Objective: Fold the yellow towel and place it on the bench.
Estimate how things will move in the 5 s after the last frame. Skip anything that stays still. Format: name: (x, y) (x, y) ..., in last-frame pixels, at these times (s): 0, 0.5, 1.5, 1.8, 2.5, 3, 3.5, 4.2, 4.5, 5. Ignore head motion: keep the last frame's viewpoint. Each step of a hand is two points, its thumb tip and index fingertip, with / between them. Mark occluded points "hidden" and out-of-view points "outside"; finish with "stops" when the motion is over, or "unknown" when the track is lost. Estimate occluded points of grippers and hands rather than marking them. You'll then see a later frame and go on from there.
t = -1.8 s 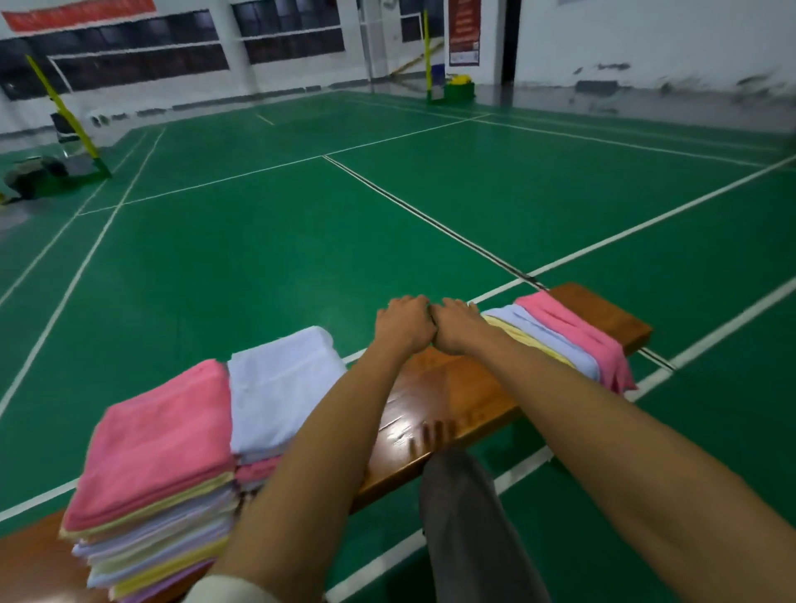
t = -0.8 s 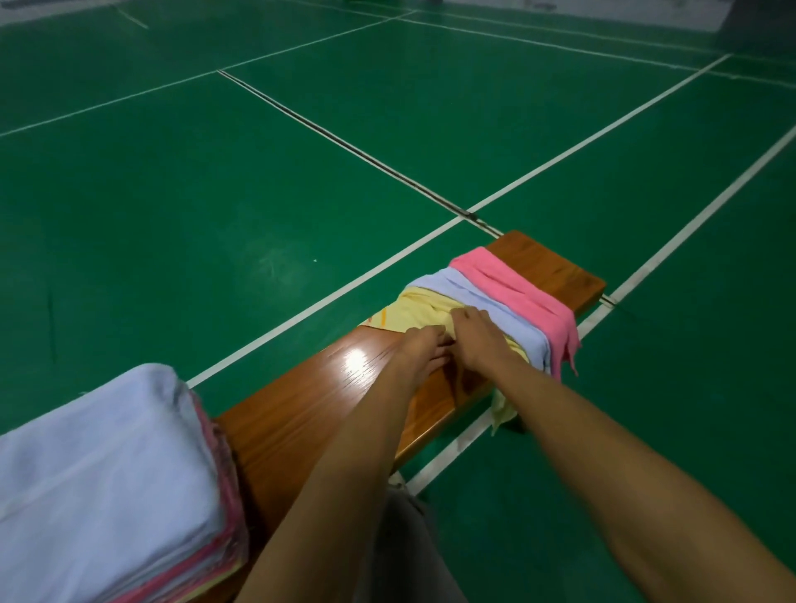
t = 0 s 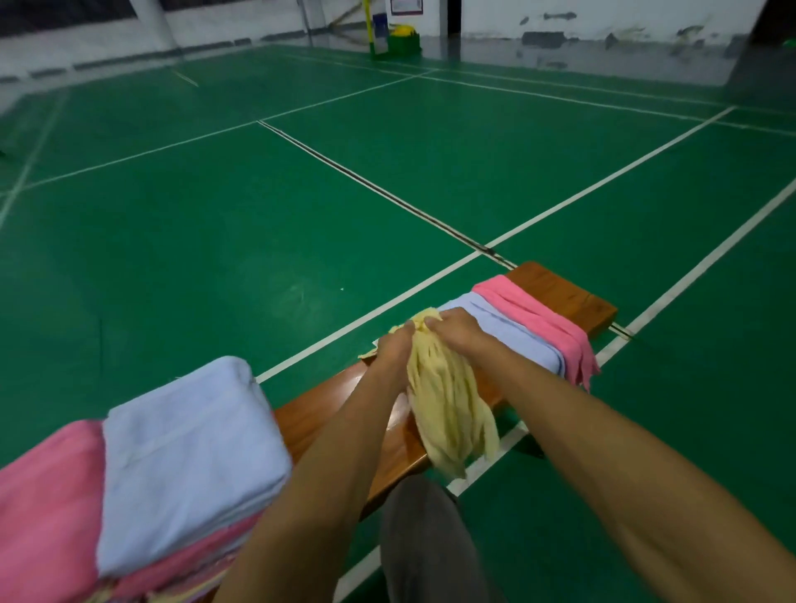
yellow towel: (445, 392) (409, 361) (381, 357) (396, 362) (402, 368) (403, 350) (394, 349) (392, 357) (387, 329) (398, 321)
left hand: (414, 322)/(417, 336) (329, 279)/(312, 285) (278, 242)/(280, 238) (276, 239)/(280, 241) (293, 259)/(291, 258) (270, 261)/(284, 246) (272, 241)/(280, 242) (269, 249)/(262, 275) (269, 230)/(266, 254) (290, 283)/(291, 301)
right hand: (432, 315)/(433, 326) (436, 213)/(426, 252) (489, 191)/(501, 195) (495, 200)/(515, 203) (536, 239)/(533, 240) (563, 214)/(552, 221) (510, 237)/(531, 233) (515, 213)/(507, 239) (507, 192)/(496, 212) (514, 238)/(505, 255)

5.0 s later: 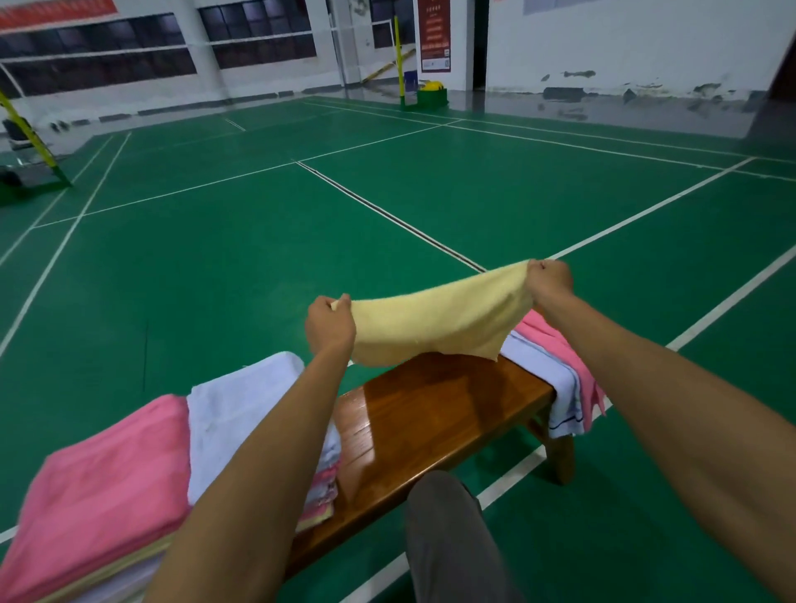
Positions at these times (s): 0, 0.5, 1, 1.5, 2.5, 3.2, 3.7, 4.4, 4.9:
yellow towel: (438, 321) (451, 412) (444, 402) (445, 406) (429, 418) (426, 405) (384, 351) (259, 407) (267, 423)
left hand: (344, 295)/(342, 310) (366, 384)/(363, 387) (352, 369)/(348, 371) (436, 396)/(423, 375) (403, 370)/(411, 387) (404, 386)/(392, 393) (344, 330)/(342, 338) (198, 420)/(195, 421) (253, 413)/(242, 387)
right hand: (532, 265)/(525, 280) (526, 352)/(530, 361) (510, 335)/(515, 343) (485, 377)/(510, 362) (406, 395)/(409, 399) (431, 388)/(455, 382) (393, 334)/(417, 331) (282, 390)/(303, 375) (265, 410)/(274, 372)

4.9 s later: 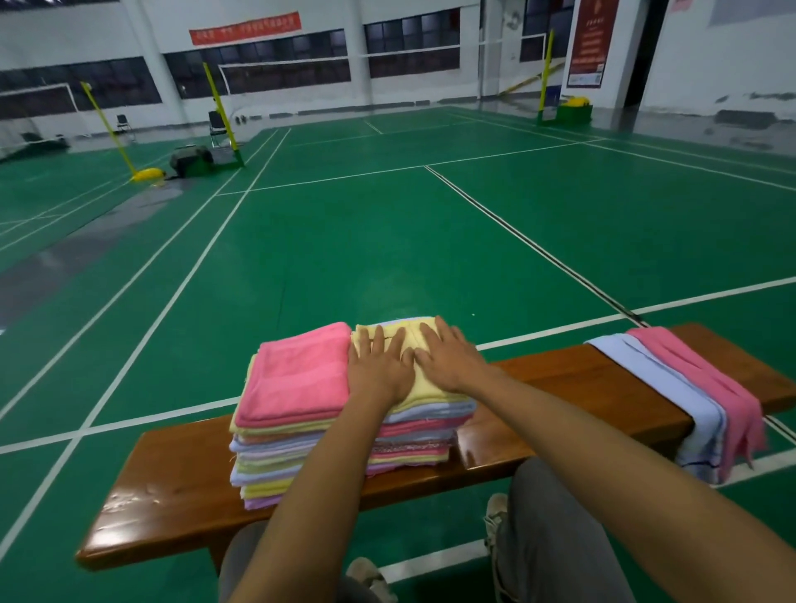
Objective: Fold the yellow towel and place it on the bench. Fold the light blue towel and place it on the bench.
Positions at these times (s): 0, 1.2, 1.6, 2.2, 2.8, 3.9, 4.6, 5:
light blue striped towel: (665, 385) (665, 385) (665, 385) (665, 385) (646, 357) (608, 391) (573, 380) (575, 333)
pink towel: (706, 383) (706, 383) (706, 383) (706, 383) (706, 383) hidden (675, 385) (675, 385)
left hand: (409, 348)/(399, 328) (406, 340)/(400, 341) (453, 324)/(454, 304) (556, 333)/(556, 315) (640, 385)/(641, 386) (605, 338)/(594, 342) (601, 270)/(566, 298) (564, 253)/(578, 273)
right hand: (417, 349)/(425, 323) (411, 336)/(422, 320) (459, 325)/(465, 308) (561, 337)/(570, 318) (643, 374)/(648, 365) unknown

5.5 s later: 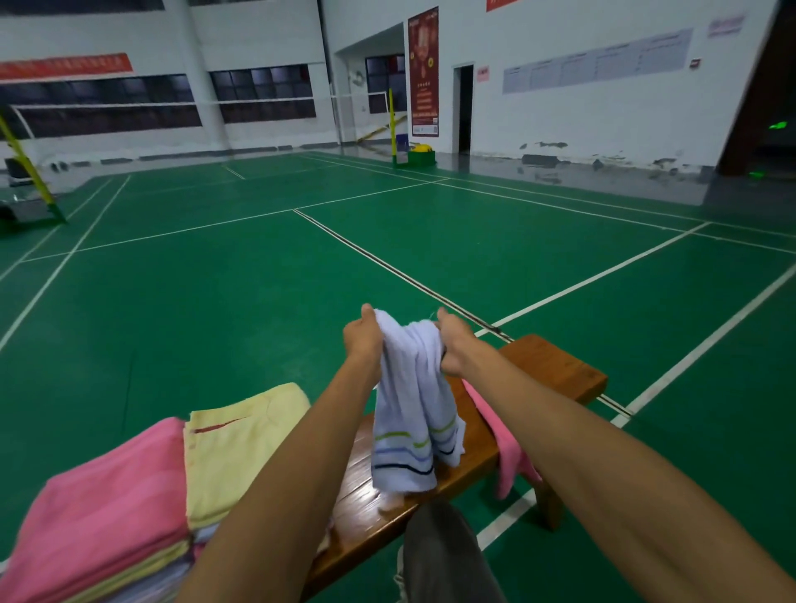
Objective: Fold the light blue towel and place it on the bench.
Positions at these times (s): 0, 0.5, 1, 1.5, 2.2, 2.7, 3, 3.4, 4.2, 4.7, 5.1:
light blue striped towel: (413, 398) (402, 376) (403, 366) (417, 368) (420, 376) (410, 370) (407, 357) (403, 350) (409, 343) (421, 382) (432, 444)
left hand: (370, 308)/(380, 326) (354, 302)/(347, 312) (324, 304)/(309, 316) (335, 307)/(340, 306) (330, 320)/(342, 306) (319, 304)/(309, 315) (315, 301)/(301, 321) (314, 304)/(313, 308) (309, 276)/(309, 287) (331, 372)/(322, 375) unknown
right hand: (429, 306)/(407, 331) (453, 288)/(448, 297) (475, 277)/(470, 272) (497, 271)/(497, 267) (486, 333)/(483, 328) (499, 301)/(489, 304) (501, 295)/(495, 299) (494, 289)/(490, 291) (493, 263)/(490, 272) (489, 338)/(488, 341) (498, 406)/(500, 410)

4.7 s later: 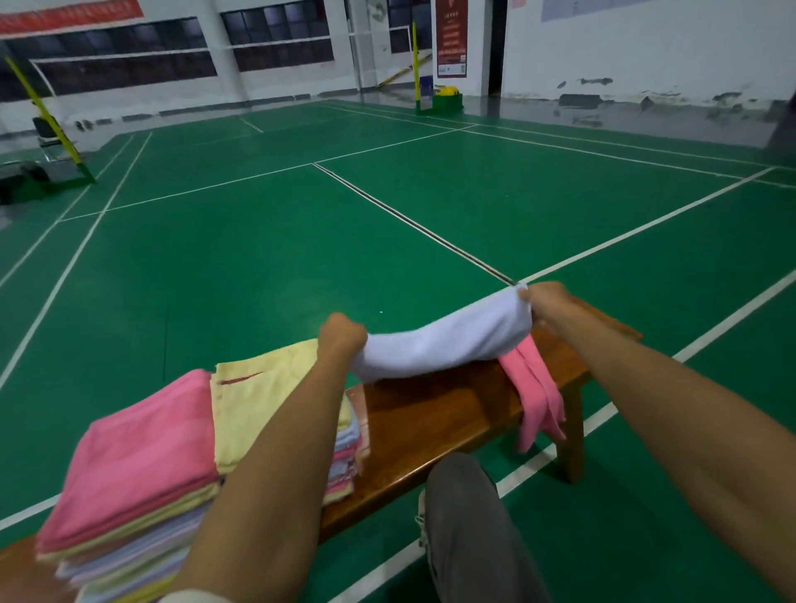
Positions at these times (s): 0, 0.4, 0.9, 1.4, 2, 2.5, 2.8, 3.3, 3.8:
light blue striped towel: (445, 339) (455, 401) (450, 394) (446, 396) (440, 401) (437, 399) (418, 405) (421, 402) (444, 358)
right hand: (519, 294)/(517, 298) (526, 365)/(527, 369) (505, 335)/(508, 343) (484, 356)/(502, 363) (470, 370)/(486, 366) (440, 360)/(451, 338) (410, 376)/(414, 375) (424, 392)/(437, 397) (454, 339)/(458, 336)

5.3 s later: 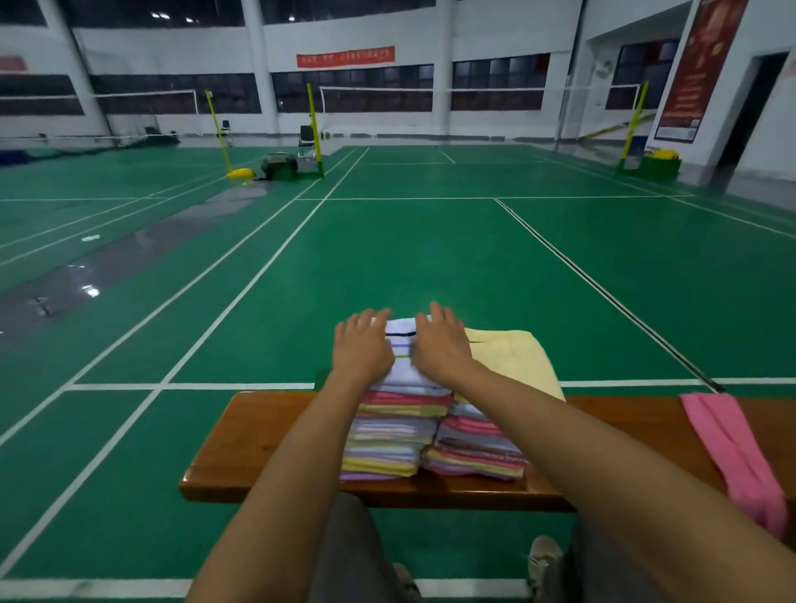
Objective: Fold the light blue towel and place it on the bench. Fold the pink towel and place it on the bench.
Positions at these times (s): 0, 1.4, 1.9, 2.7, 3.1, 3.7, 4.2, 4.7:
light blue striped towel: (402, 358) (372, 361) stops
pink towel: (736, 454) (736, 454) (736, 454) (753, 425) (744, 429) (738, 440) (750, 433) (726, 366)
left hand: (386, 340)/(385, 311) (439, 333)/(433, 306) (551, 331)/(541, 310) (708, 445)/(705, 433) (728, 437)/(720, 442) (691, 424)/(703, 428) (706, 390)/(715, 398) (676, 306)/(665, 318)
right hand: (417, 338)/(423, 321) (441, 333)/(444, 309) (547, 332)/(553, 310) (713, 435)/(717, 433) (735, 437)/(736, 441) (712, 406)/(707, 429) (741, 386)/(732, 404) (729, 325)/(735, 340)

